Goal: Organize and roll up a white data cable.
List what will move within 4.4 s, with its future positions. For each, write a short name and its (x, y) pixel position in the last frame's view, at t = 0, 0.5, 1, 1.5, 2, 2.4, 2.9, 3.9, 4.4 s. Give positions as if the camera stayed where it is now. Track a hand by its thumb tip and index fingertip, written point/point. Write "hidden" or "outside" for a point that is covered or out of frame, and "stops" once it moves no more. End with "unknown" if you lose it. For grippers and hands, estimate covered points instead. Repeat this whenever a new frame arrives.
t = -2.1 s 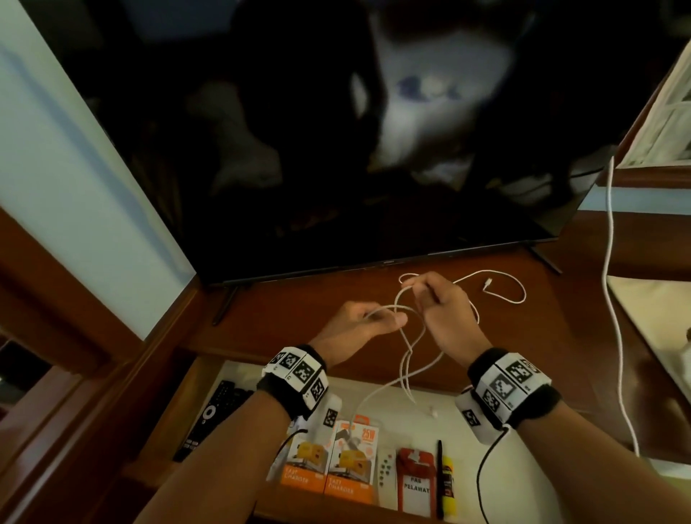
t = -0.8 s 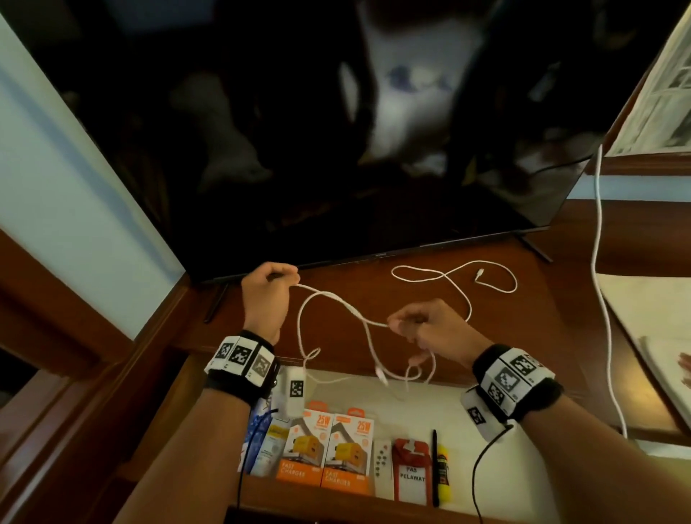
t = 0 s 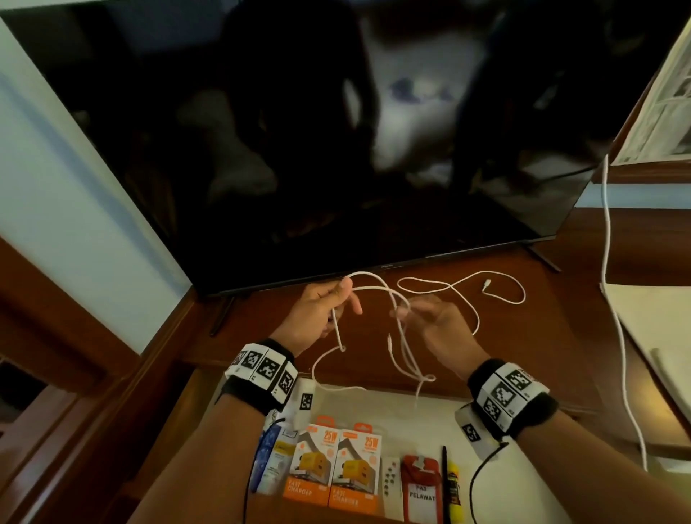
long white data cable: (397, 319) (364, 354) (369, 396) (397, 394) (385, 317) (393, 322) (379, 307) (382, 277) (378, 315)
left hand: (346, 279)/(356, 311) (320, 291)/(317, 322) (282, 303)/(292, 321) (370, 278)/(399, 315) (388, 268)/(397, 261) (397, 294)/(411, 340) (381, 276)/(395, 280) (391, 267)/(400, 270) (382, 293)/(401, 329)
right hand: (399, 310)/(392, 317) (417, 285)/(431, 304) (448, 274)/(435, 294) (424, 280)/(420, 294) (387, 330)/(383, 338) (407, 307)/(414, 311) (388, 332)/(383, 352) (376, 320)/(375, 342) (404, 294)/(402, 292)

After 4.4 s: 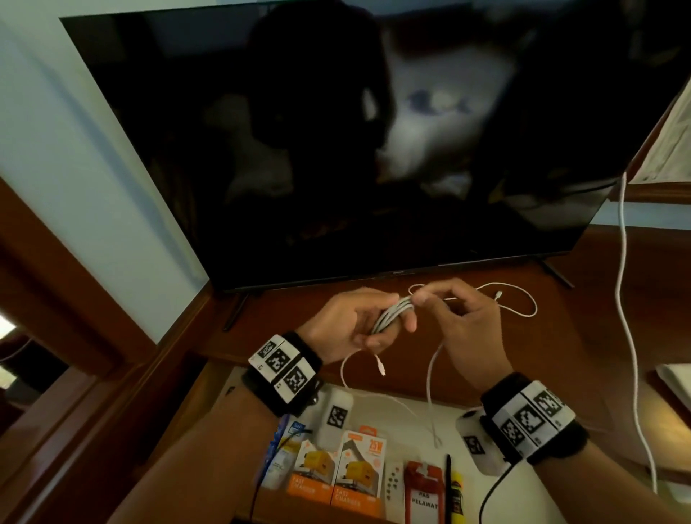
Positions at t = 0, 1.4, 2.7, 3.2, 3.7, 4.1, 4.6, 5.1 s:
long white data cable: (393, 316) (409, 274) (395, 331) (413, 312) (414, 312) (396, 330) (414, 321) (423, 320)
left hand: (398, 294)/(415, 331) (416, 284)/(415, 291) (408, 300)/(411, 345) (411, 273)/(429, 289) (426, 285)/(421, 307) (418, 275)/(429, 337) (418, 284)/(439, 299) (412, 288)/(427, 286)
right hand: (419, 297)/(417, 295) (399, 336)/(394, 351) (414, 321)/(421, 324) (418, 333)/(407, 335) (406, 352)/(397, 348) (394, 340)/(397, 333) (427, 292)/(431, 297) (437, 288)/(435, 287)

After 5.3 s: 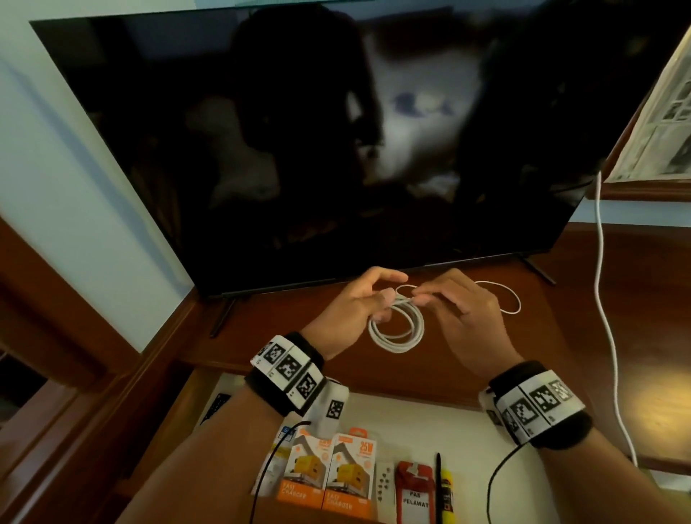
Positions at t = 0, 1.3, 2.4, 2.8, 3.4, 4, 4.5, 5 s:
long white data cable: (396, 326) (401, 329) (397, 309) (400, 325) (401, 321) (400, 314) (407, 315) (405, 321)
left hand: (392, 291)/(406, 281) (405, 289)/(415, 278) (401, 321)/(394, 320) (404, 325)/(385, 306) (399, 312)/(391, 312) (398, 305)/(403, 309) (391, 303)/(418, 313) (395, 314)/(402, 325)
right hand: (422, 295)/(416, 293) (404, 309)/(394, 308) (404, 320)/(403, 312) (403, 312)/(395, 314) (408, 305)/(400, 288) (402, 312)/(408, 283) (424, 300)/(420, 299) (415, 317)/(402, 307)

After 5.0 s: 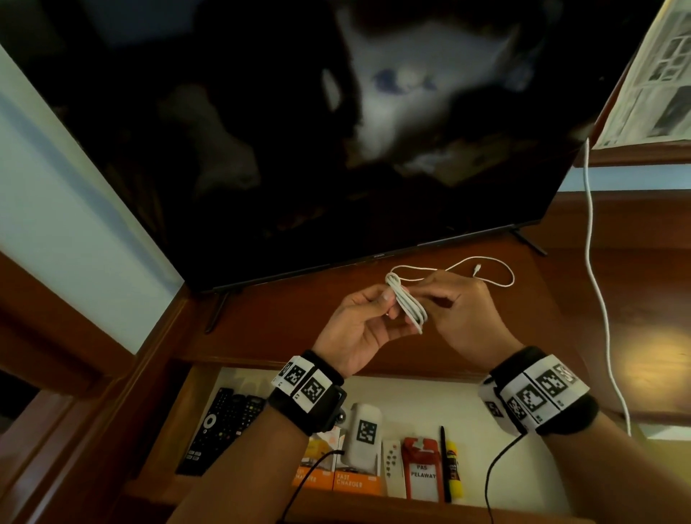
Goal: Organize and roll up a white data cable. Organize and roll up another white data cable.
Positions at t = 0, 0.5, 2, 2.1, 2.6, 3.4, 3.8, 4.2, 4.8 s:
long white data cable: (406, 301) (402, 336) (499, 480) (495, 483) (497, 478) (501, 485) stops
short white data cable: (459, 266) (459, 266) (459, 266) (459, 266) (459, 266) (519, 319) (589, 347) (608, 358) (539, 319)
left hand: (394, 295)/(402, 305) (381, 327)/(395, 333) (445, 469)/(429, 434) (444, 470)/(428, 436) (444, 472)/(428, 437) (440, 462)/(424, 444) (451, 403)/(441, 379) (442, 344)/(455, 357) (469, 256)/(491, 240)
right hand: (414, 296)/(400, 287) (426, 318)/(422, 322) (492, 473)/(505, 476) (490, 474)/(487, 467) (497, 465)/(498, 468) (476, 349)/(462, 340) (466, 398)/(460, 398) (495, 311)/(483, 321) (457, 311)/(461, 334)

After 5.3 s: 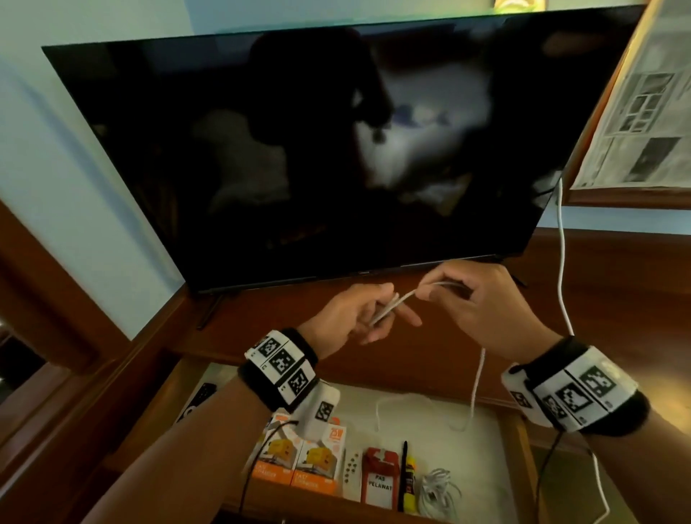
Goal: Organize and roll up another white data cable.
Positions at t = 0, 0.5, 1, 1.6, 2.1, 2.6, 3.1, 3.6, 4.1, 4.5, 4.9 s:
short white data cable: (405, 298) (390, 293) (396, 314) (390, 288) (393, 300) (401, 285) (413, 301) (441, 353) (394, 311) (400, 321) (401, 312)
left hand: (392, 285)/(412, 320) (393, 265)/(412, 264) (400, 298)/(414, 330) (395, 300)/(394, 309) (387, 290)/(395, 314) (409, 282)/(421, 292) (428, 315)/(414, 332) (476, 390)/(442, 383) (408, 296)/(392, 312) (410, 294)/(412, 331) (400, 289)/(390, 314)
right hand: (421, 287)/(419, 292) (394, 322)/(394, 341) (421, 286)/(418, 294) (395, 329)/(391, 338) (410, 306)/(393, 306) (392, 343)/(388, 351) (418, 359)/(421, 378) (454, 292)/(439, 301) (417, 314)/(407, 309) (432, 300)/(414, 297) (412, 305)/(396, 298)

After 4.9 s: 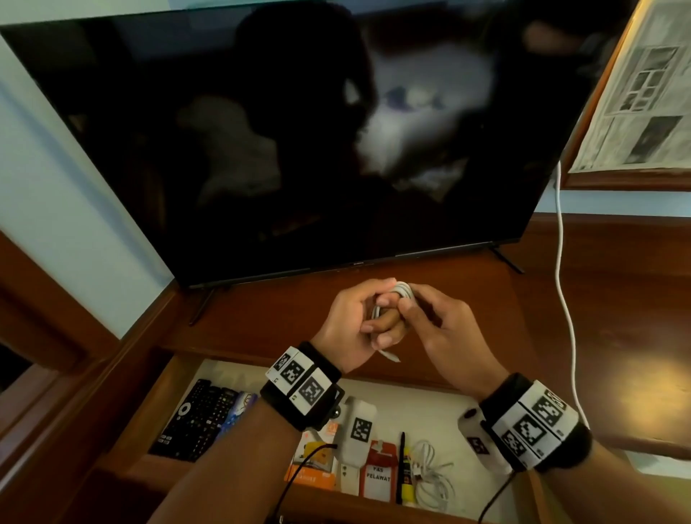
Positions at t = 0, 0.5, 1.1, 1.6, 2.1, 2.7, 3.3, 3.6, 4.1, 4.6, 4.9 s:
short white data cable: (395, 306) (396, 307) (398, 309) (399, 299) (395, 307) (397, 309) (402, 303) (405, 301) (401, 305) (405, 304) (412, 310)
left hand: (393, 282)/(383, 310) (389, 274)/(385, 299) (397, 277)/(389, 302) (391, 268)/(392, 295) (399, 273)/(403, 295) (389, 273)/(387, 299) (401, 265)/(395, 292) (402, 265)/(401, 291) (403, 265)/(407, 289) (396, 269)/(396, 290) (411, 272)/(419, 296)
right hand: (406, 299)/(389, 292) (428, 301)/(405, 286) (428, 279)/(421, 270) (394, 311)/(399, 272) (412, 293)/(407, 290) (430, 280)/(422, 273) (426, 295)/(414, 270) (413, 302)/(419, 264) (413, 293)/(417, 281) (427, 289)/(428, 277) (424, 293)/(412, 268)

